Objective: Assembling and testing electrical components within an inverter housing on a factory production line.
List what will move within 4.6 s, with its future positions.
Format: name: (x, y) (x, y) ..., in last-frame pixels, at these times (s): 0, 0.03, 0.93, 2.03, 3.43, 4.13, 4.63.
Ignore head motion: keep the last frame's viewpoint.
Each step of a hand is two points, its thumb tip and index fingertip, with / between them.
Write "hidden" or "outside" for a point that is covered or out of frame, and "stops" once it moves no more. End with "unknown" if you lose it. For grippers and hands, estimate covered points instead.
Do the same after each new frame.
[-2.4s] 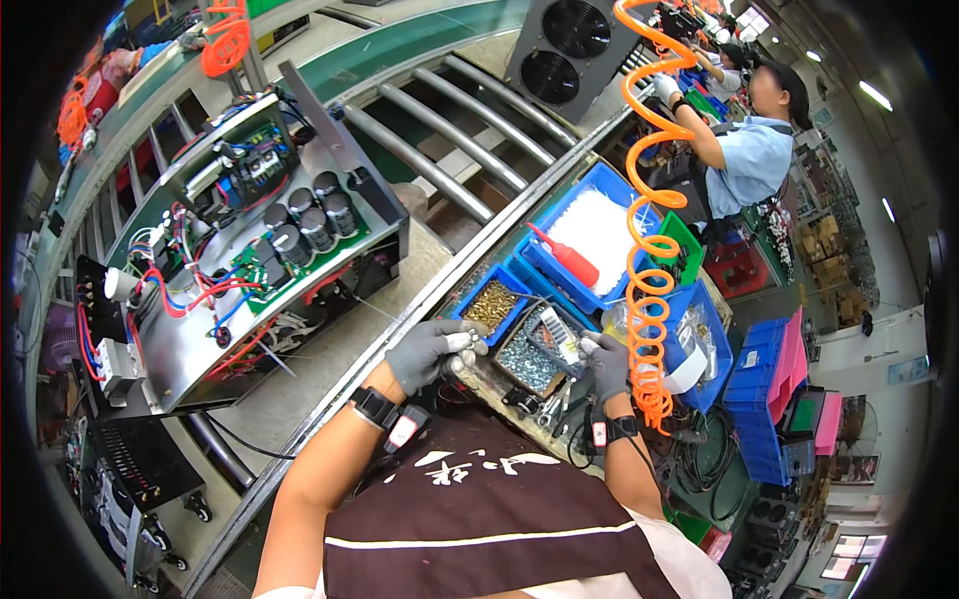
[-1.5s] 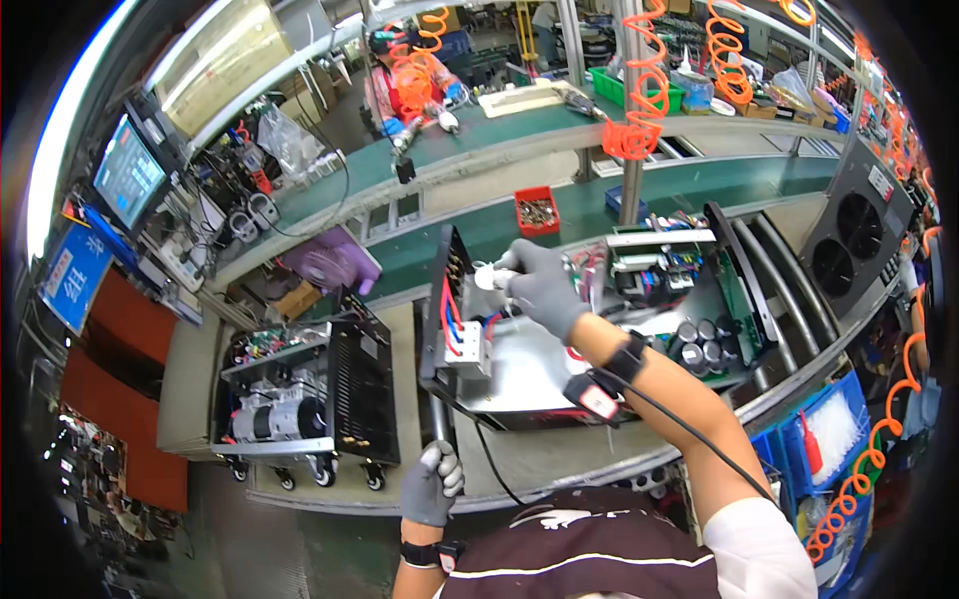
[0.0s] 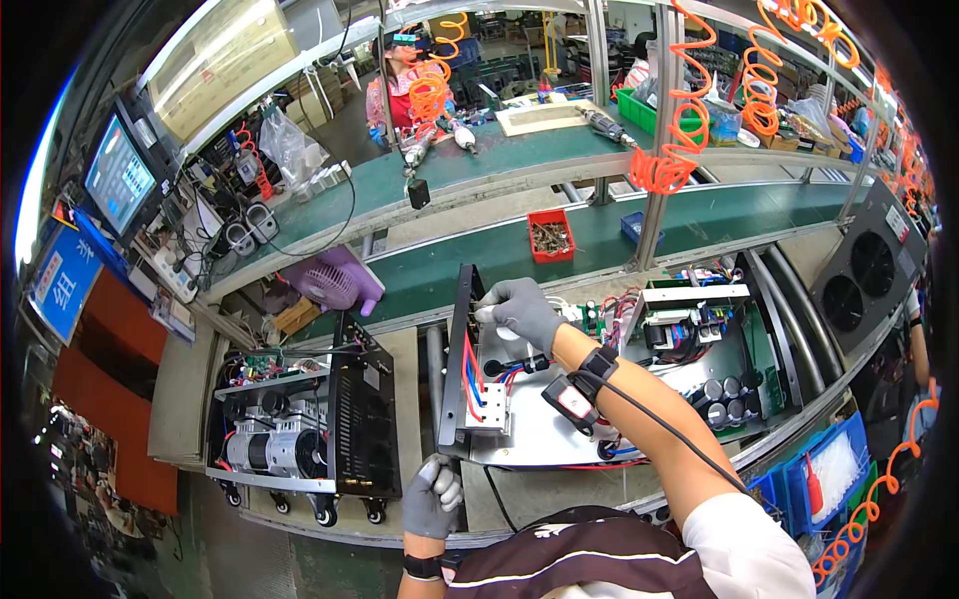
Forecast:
right hand: (480, 314)/(484, 309) (480, 314)/(484, 310) (480, 314)/(488, 313) (481, 301)/(486, 299) (503, 325)/(505, 316) (479, 303)/(487, 303) (477, 294)/(487, 298)

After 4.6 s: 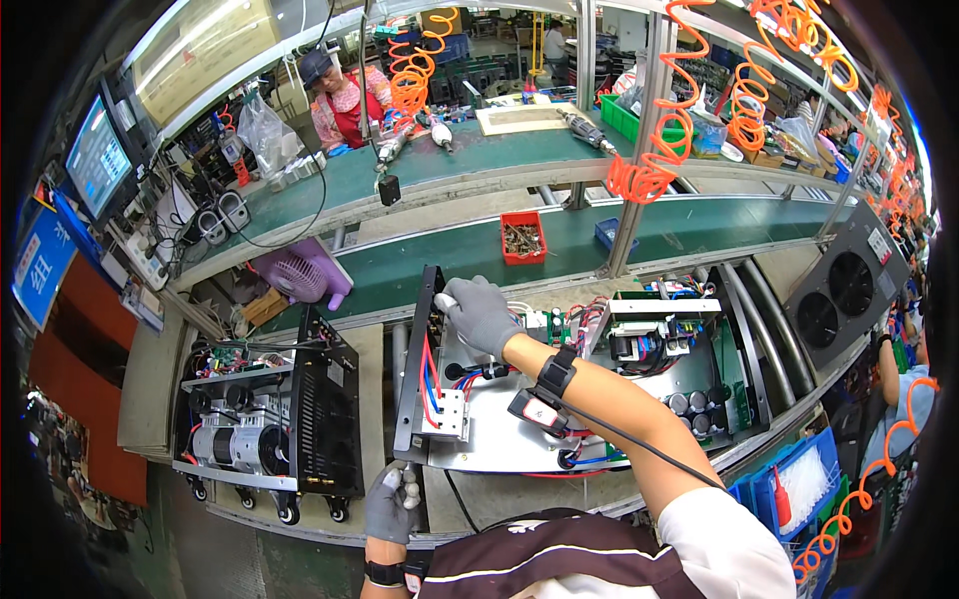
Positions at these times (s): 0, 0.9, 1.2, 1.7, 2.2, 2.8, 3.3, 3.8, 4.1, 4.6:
left hand: (393, 473)/(400, 465) (342, 441)/(363, 452) (338, 380)/(357, 397) (388, 327)/(410, 339) (389, 367)/(400, 348) stops
right hand: (441, 296)/(452, 300) (459, 290)/(464, 287) (428, 307)/(429, 295) (418, 337)/(425, 327) (446, 317)/(453, 312) (441, 316)/(452, 312) (439, 313)/(448, 317) stops

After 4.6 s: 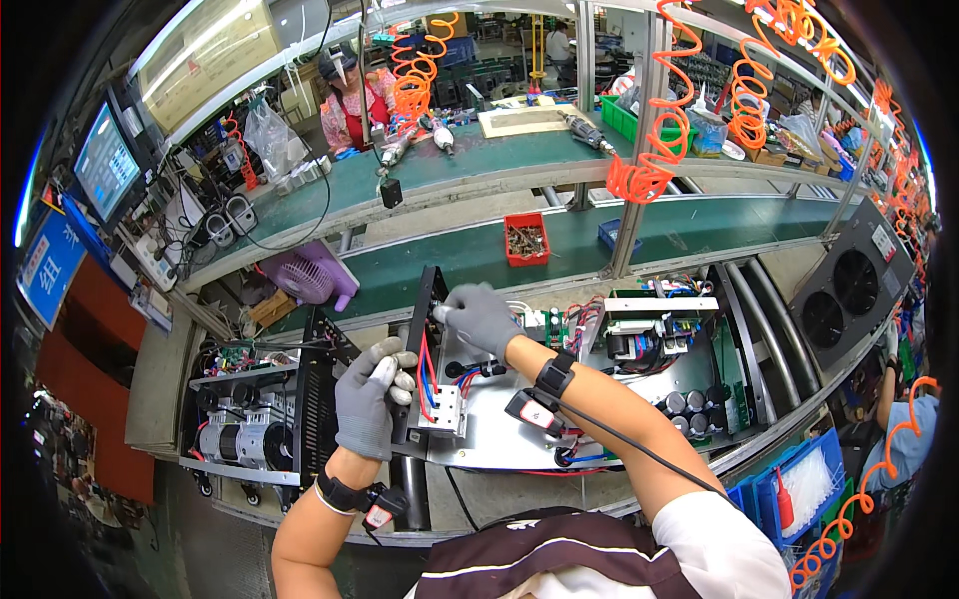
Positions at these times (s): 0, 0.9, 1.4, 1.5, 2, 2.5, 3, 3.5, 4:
left hand: (388, 361)/(396, 343) (386, 353)/(386, 326) (394, 397)/(398, 384) (396, 397)/(399, 383) (398, 399)/(402, 387) (385, 392)/(391, 382) (388, 392)/(394, 386) (385, 394)/(389, 383) (378, 389)/(384, 382)
right hand: (438, 314)/(447, 320) (427, 329)/(429, 322) (444, 328)/(449, 322) (445, 334)/(448, 326) (441, 328)/(445, 321) (434, 328)/(437, 321) stops

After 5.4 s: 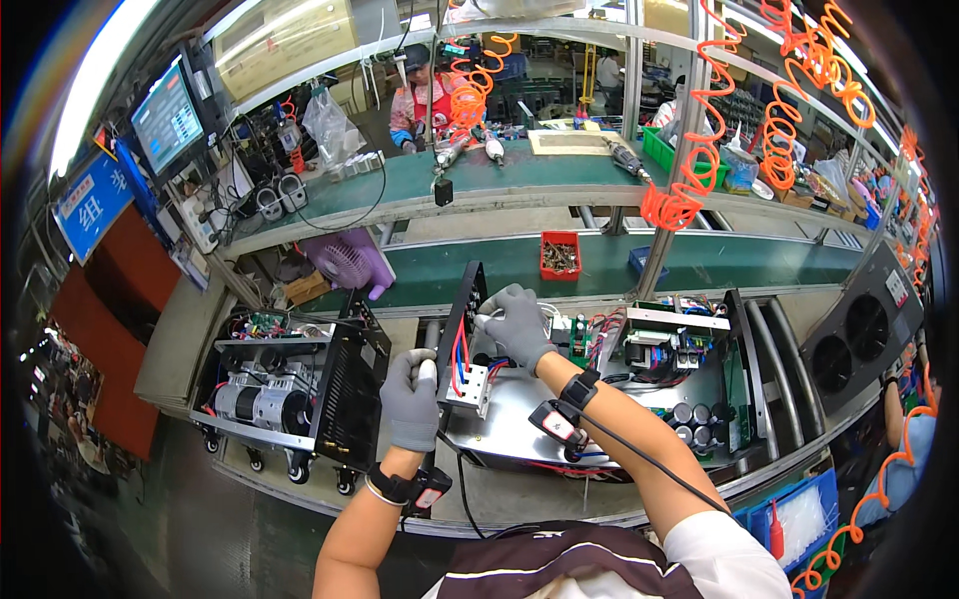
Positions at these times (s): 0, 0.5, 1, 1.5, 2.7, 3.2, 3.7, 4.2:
silver pneumatic screwdriver: (626, 160) (626, 160) (626, 160) (626, 160) hidden (587, 272) (561, 294) (559, 295)
left hand: (427, 366)/(431, 356) (426, 368)/(430, 359) (426, 369)/(430, 361) (437, 366)/(427, 347) (449, 379)/(428, 337) (486, 358)/(446, 346) (490, 312)/(463, 319) (483, 315)/(461, 315)
right hand: (480, 319)/(488, 315) (476, 319)/(480, 315) (473, 314)/(479, 316) (470, 257)/(483, 257) (632, 197)/(631, 182) (632, 299)/(582, 248) (602, 307)/(549, 274) (598, 308)/(547, 277)

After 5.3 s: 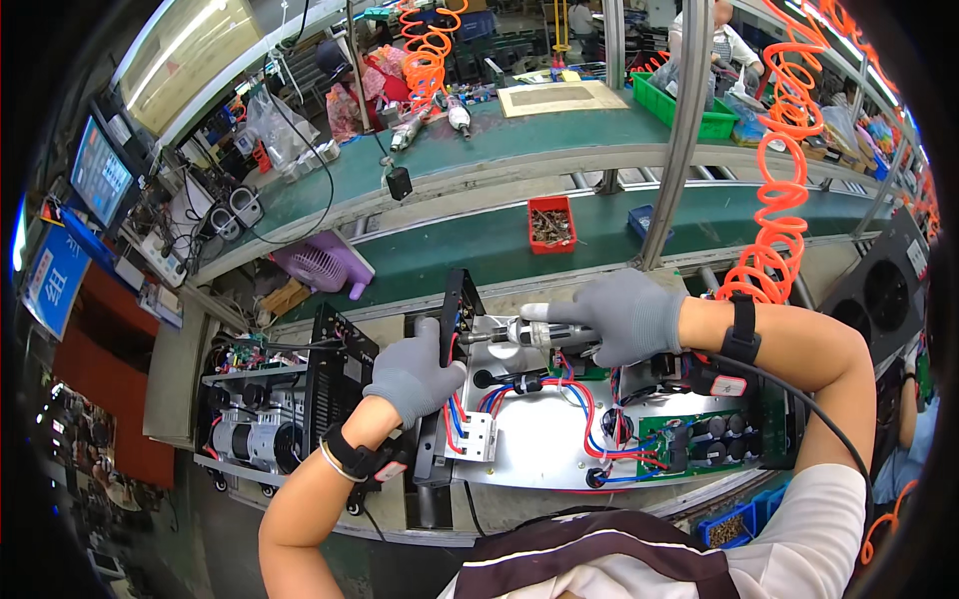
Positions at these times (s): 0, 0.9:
silver pneumatic screwdriver: (548, 332) (599, 115)
left hand: (456, 368)/(428, 344) (457, 407)/(429, 356)
right hand: (608, 346)/(534, 306) (602, 142)/(604, 120)

